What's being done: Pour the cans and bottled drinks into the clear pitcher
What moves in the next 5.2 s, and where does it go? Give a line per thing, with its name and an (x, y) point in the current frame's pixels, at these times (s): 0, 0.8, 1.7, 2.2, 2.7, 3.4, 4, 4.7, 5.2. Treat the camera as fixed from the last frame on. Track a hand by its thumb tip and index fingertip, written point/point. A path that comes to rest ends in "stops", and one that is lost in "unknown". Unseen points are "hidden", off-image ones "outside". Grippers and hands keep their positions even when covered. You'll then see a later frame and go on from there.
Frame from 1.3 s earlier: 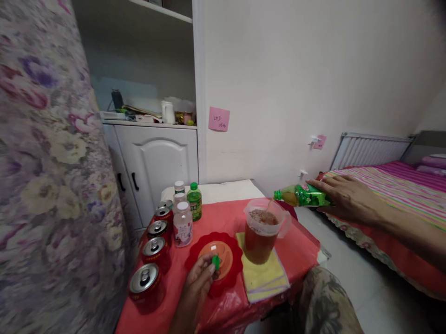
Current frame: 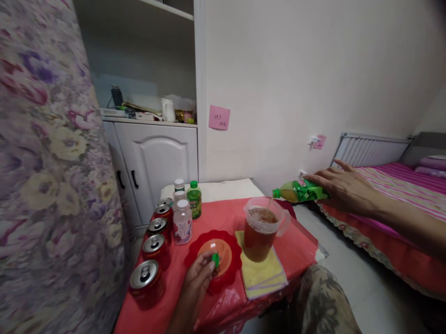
green plastic tea bottle: (302, 191) (296, 194) (283, 191) (281, 194) (289, 195) (289, 195) (287, 195) (311, 209) (265, 271)
green bottle cap: (215, 259) (216, 259) (217, 258) (217, 258) (218, 258) (218, 258) (218, 258) (214, 263) (230, 258)
right hand: (315, 194)/(304, 179) (312, 191)/(297, 182) (293, 178)/(280, 181) (285, 181)/(276, 185) (293, 183)/(283, 186) (296, 183)/(284, 184) (298, 184)/(284, 183) (313, 223)/(303, 196) (279, 312)/(254, 263)

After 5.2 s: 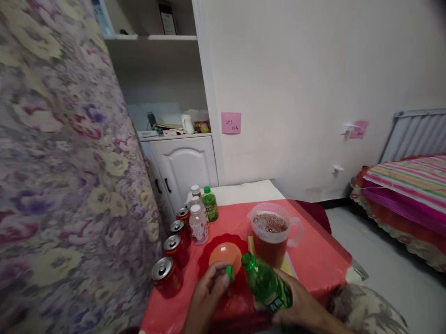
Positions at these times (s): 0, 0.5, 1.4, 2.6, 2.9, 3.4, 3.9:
green plastic tea bottle: (268, 284) (266, 287) (260, 295) (258, 300) stops
green bottle cap: (230, 266) (244, 264) (242, 273) stops
right hand: (277, 332)/(258, 273) (273, 329)/(257, 274) outside/(254, 278) outside/(253, 281) outside/(253, 282) stops

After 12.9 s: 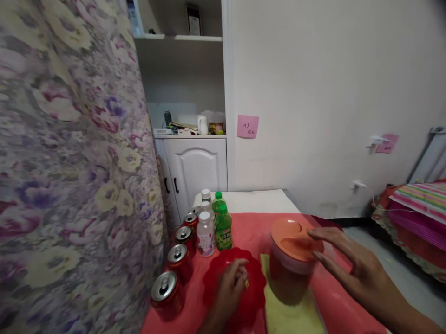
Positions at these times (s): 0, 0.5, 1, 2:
left hand: (249, 274)/(251, 266) (239, 290)/(246, 284) (236, 292)/(245, 286) (236, 294)/(245, 287)
right hand: (318, 256)/(310, 236) (291, 240)/(288, 235) (291, 238)/(290, 237) (286, 237)/(290, 238)

